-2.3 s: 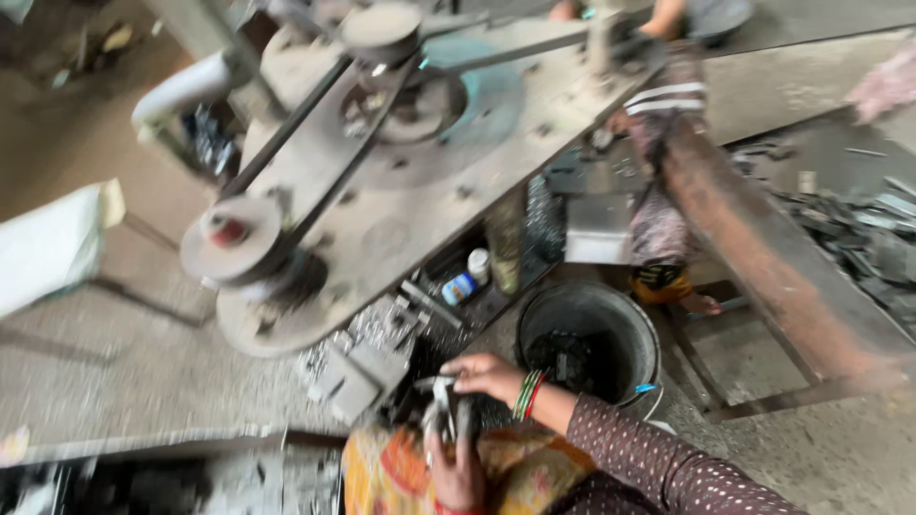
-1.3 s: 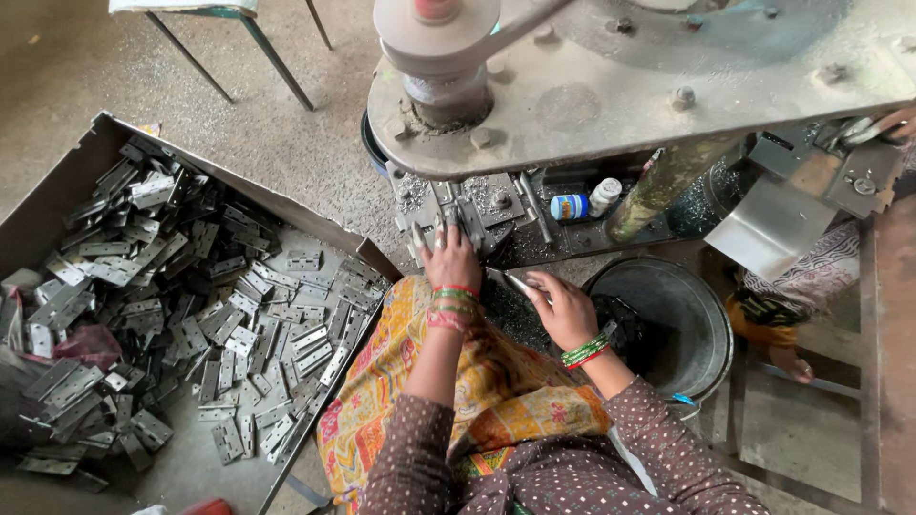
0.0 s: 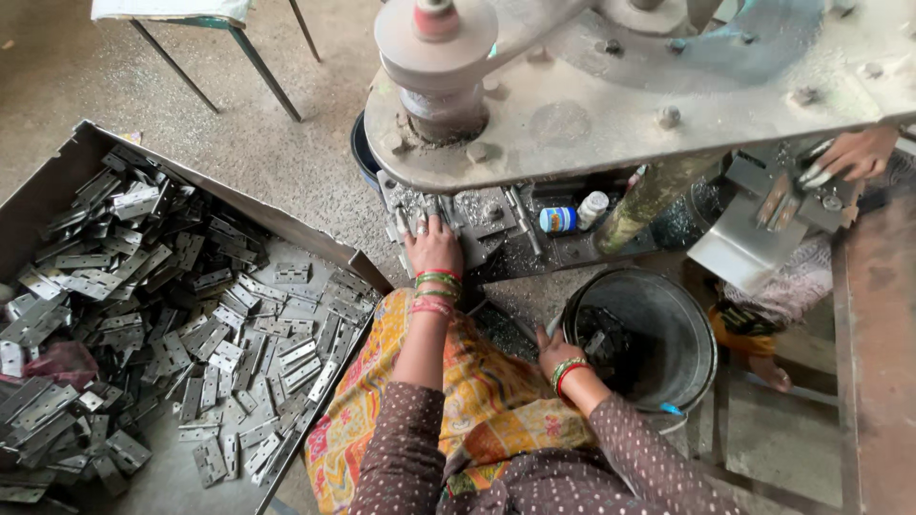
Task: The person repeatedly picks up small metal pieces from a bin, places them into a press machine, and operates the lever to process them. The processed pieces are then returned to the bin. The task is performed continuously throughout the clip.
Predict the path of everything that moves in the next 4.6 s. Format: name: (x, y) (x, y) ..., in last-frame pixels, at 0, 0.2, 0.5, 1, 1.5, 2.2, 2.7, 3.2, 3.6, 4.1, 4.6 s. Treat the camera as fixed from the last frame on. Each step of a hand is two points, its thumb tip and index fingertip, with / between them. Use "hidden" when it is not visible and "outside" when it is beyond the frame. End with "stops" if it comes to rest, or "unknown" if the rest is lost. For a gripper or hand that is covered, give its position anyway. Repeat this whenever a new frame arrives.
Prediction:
silver lever handle: (527, 330) (526, 328) (520, 317) (515, 311) (512, 305) (516, 304) (516, 304) (526, 333) (520, 316) (526, 327) (522, 334)
small metal hinge: (431, 210) (431, 209) (427, 208) (428, 213) (460, 274) (438, 242) (451, 240) (438, 217) (436, 213) (436, 210) (428, 208)
left hand: (453, 233)/(445, 228) (451, 241)/(446, 238) (442, 228)/(440, 227) (440, 239)/(440, 235) (473, 286)/(469, 273) (429, 255)/(425, 229) (468, 262)/(461, 250) (456, 250)/(452, 248) (451, 241)/(449, 238) (453, 245)/(450, 243) (445, 230)/(443, 227)
right hand: (552, 348)/(540, 316) (544, 342)/(540, 315) (538, 346)/(545, 320) (530, 339)/(540, 318) (539, 324)/(536, 309) (531, 324)/(538, 311) (530, 322)/(535, 306) (547, 344)/(541, 317) (538, 348)/(545, 318) stops

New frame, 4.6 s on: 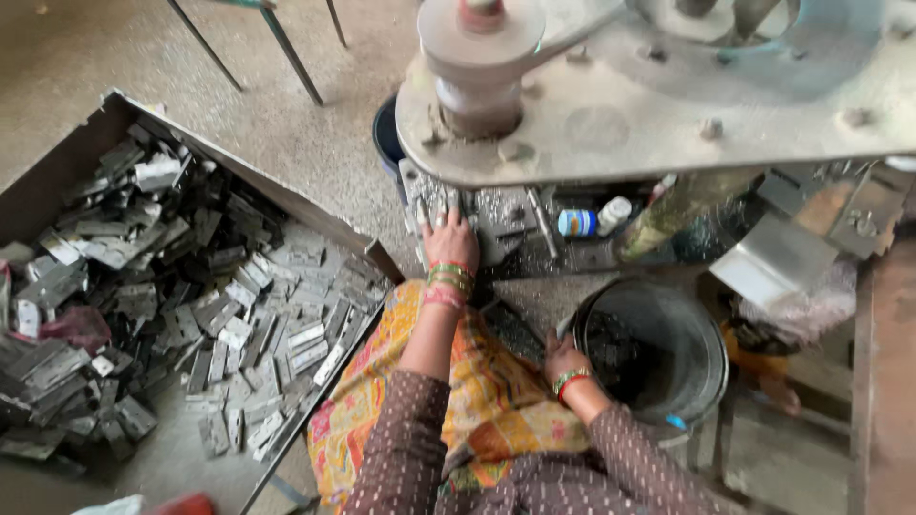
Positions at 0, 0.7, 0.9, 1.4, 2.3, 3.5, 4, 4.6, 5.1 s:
silver lever handle: (532, 336) (526, 304) (521, 305) (515, 306) (528, 311) (534, 333) (531, 341) (530, 337) (524, 313)
small metal hinge: hidden (302, 356) (302, 356) (291, 359) (453, 243) (454, 211) (450, 209) (449, 200) (477, 261)
left hand: (465, 226)/(463, 223) (330, 377)/(297, 363) (303, 360)/(275, 340) (296, 355)/(295, 349) (467, 273)/(452, 246) (471, 248)/(469, 242) (471, 237)/(465, 238) (462, 234)/(463, 232) (480, 287)/(476, 271)
right hand: (545, 358)/(549, 331) (534, 318)/(542, 303) (531, 319)/(539, 305) (523, 319)/(533, 308) (538, 326)/(545, 311) (543, 372)/(557, 334) (534, 359)/(549, 327) (533, 363)/(546, 332) (538, 342)/(548, 321)

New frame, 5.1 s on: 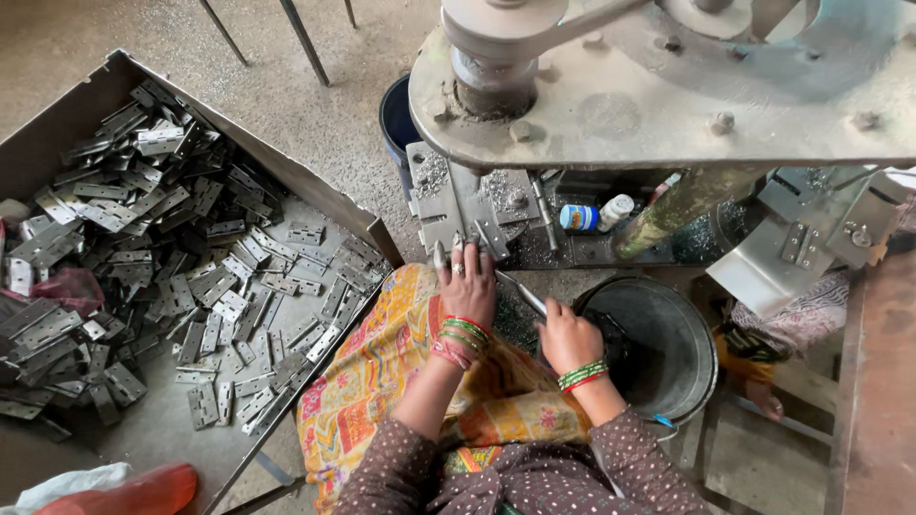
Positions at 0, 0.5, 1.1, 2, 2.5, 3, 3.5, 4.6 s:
silver lever handle: (527, 295) (529, 297) (528, 296) (527, 303) (529, 318) (528, 321) (527, 320) (516, 291)
small metal hinge: (484, 240) (460, 205) (479, 230) (464, 199) (464, 194) (457, 186) (456, 178) hidden
left hand: (485, 267)/(481, 251) (468, 227)/(468, 218) (493, 258)/(480, 238) (471, 234)/(466, 218) (471, 227)/(467, 217) (468, 219)/(466, 213) (466, 207)/(465, 204) (310, 313)/(312, 303)
right hand: (538, 323)/(549, 304) (540, 320)/(552, 307) (540, 318)/(552, 308) (535, 336)/(556, 320) (538, 344)/(547, 317) (539, 336)/(547, 315) (533, 335)/(546, 314) (525, 313)/(536, 291)

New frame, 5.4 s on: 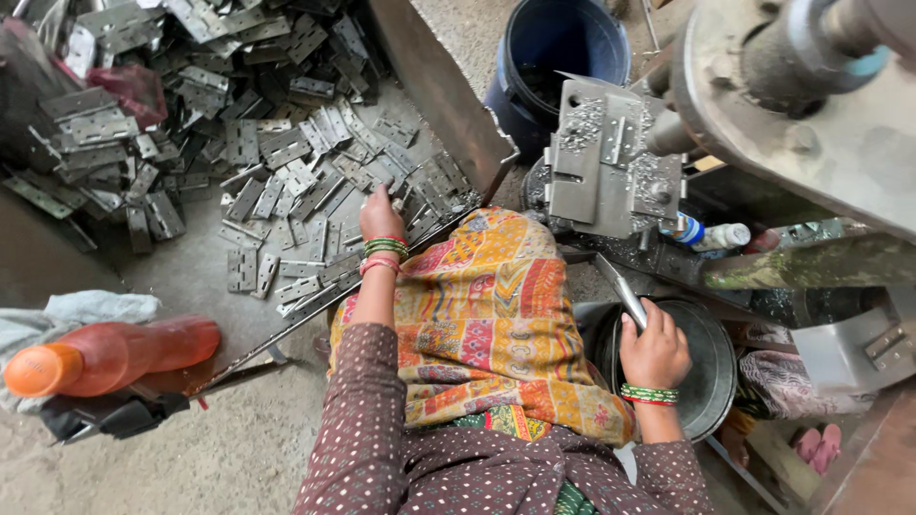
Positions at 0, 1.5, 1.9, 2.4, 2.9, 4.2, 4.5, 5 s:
silver lever handle: (624, 290) (647, 302) (643, 298) (637, 300) (604, 312) (598, 315) (618, 300) (604, 314)
small metal hinge: (389, 197) (641, 215) (633, 232) (612, 175) (618, 175) (612, 157) stops
left hand: (387, 197)/(388, 178) (629, 251)/(650, 231) (626, 261)/(640, 241) (609, 213)/(606, 204) (611, 213)/(608, 205) (608, 194)/(602, 194) (606, 201)/(601, 198) (609, 187)/(606, 183)
right hand: (627, 317)/(644, 301) (649, 327)/(663, 308) (651, 326)/(664, 308) (630, 336)/(657, 312) (596, 344)/(621, 319) (583, 349)/(617, 313) (610, 347)/(638, 320) (603, 341)/(622, 316)

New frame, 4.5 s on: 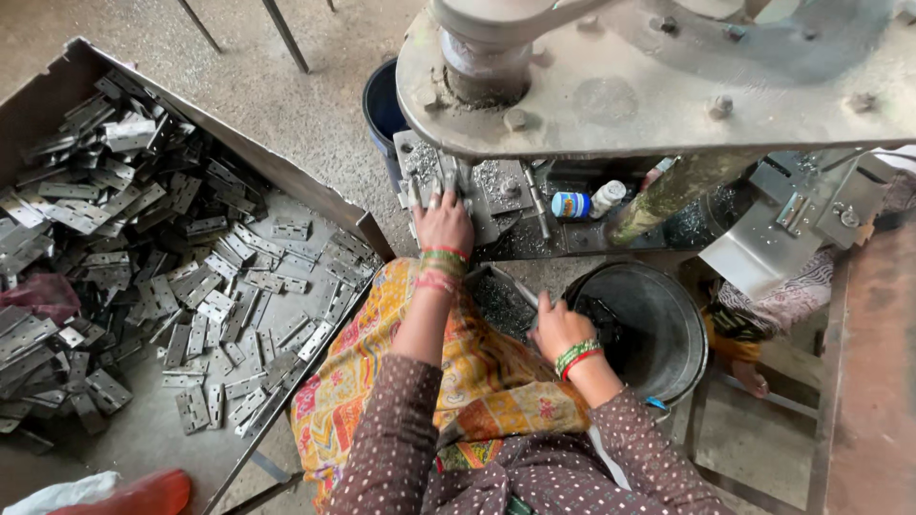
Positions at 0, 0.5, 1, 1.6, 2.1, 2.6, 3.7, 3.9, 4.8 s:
small metal hinge: (448, 177) (449, 173) (490, 239) (445, 192) (447, 202) (464, 209) (461, 193) (459, 187) (450, 171)
left hand: (459, 213)/(459, 212) (456, 200)/(456, 198) (484, 261)/(482, 246) (455, 215)/(451, 207) (453, 229)/(427, 207) (453, 231)/(444, 206) (472, 223)/(466, 214) (466, 220)/(464, 216) (463, 199)/(461, 194)
right hand: (533, 338)/(548, 302) (532, 334)/(541, 304) (532, 311)/(542, 290) (536, 312)/(545, 286) (537, 310)/(547, 288) (538, 309)/(547, 289) (534, 328)/(544, 302) (538, 338)/(552, 306) (531, 332)/(543, 303)

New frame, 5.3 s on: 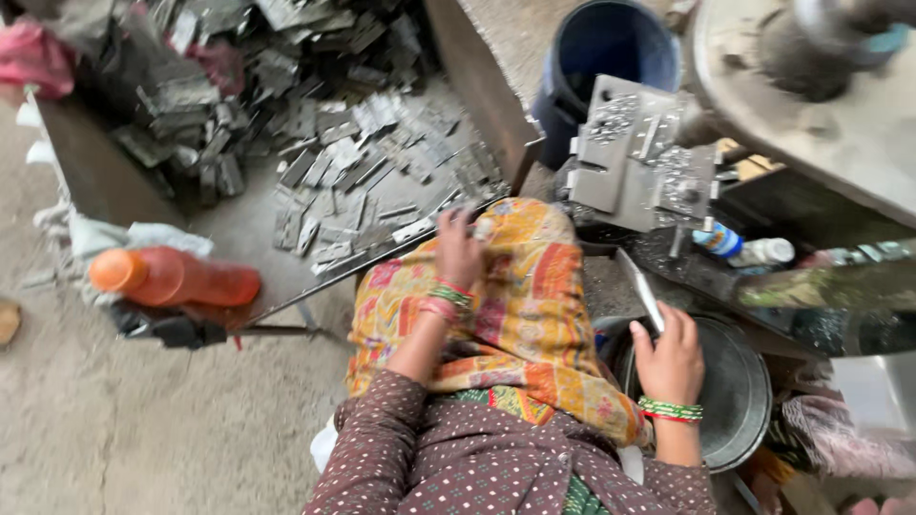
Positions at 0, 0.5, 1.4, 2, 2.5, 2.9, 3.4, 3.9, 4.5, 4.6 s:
small metal hinge: hidden (359, 214) (368, 242) (367, 238) (372, 223) (373, 232) (375, 229) (374, 236) (630, 187) (643, 203)
left hand: (475, 234)/(469, 208) (357, 240)/(358, 218) (348, 245)/(349, 229) (353, 252)/(344, 227) (351, 214)/(345, 187) (355, 232)/(358, 211) (350, 229)/(355, 212) (363, 245)/(361, 230) (619, 220)/(633, 200) (634, 240)/(650, 217)
right hand: (634, 325)/(661, 305) (643, 309)/(660, 299) (644, 313)/(660, 298) (645, 311)/(660, 299) (644, 311)/(661, 297) (645, 310)/(661, 298) (646, 309)/(662, 299) (642, 306)/(659, 292) (644, 314)/(664, 296) (646, 314)/(664, 295)

